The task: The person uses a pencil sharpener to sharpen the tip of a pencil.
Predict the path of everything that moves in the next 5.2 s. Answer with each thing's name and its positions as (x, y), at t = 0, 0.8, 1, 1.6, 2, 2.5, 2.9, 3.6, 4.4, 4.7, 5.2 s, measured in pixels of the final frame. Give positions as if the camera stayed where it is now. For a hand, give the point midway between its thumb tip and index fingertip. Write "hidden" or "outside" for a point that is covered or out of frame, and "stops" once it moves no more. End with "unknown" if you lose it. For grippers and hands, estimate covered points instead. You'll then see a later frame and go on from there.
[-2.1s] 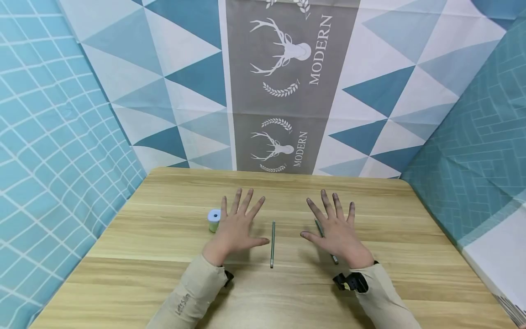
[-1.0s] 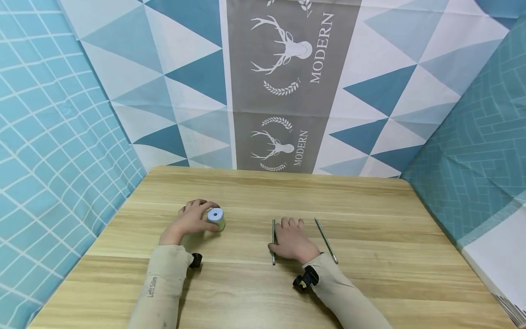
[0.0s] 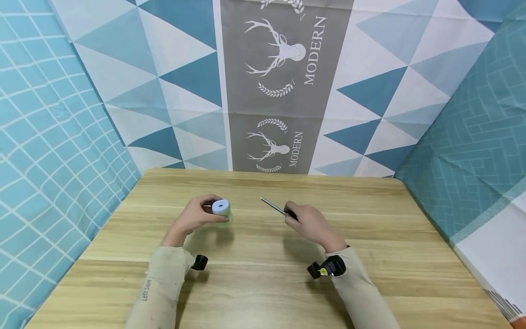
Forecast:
green pencil sharpener with blue cap: (222, 213) (258, 231) (257, 229) (257, 220) (261, 225) (259, 224) (260, 226) (256, 222) (258, 226) stops
dark green pencil: (279, 209) (291, 228) (289, 229) (287, 220) (287, 224) (286, 224) (282, 226) (284, 222) (279, 226) (286, 228) (285, 225)
left hand: (220, 212) (255, 232) (257, 231) (259, 222) (263, 224) (262, 224) (263, 226) (259, 222) (261, 225) stops
right hand: (283, 220) (293, 231) (291, 233) (287, 224) (286, 229) (286, 231) (284, 230) (281, 223) (279, 231) (280, 231) (281, 226)

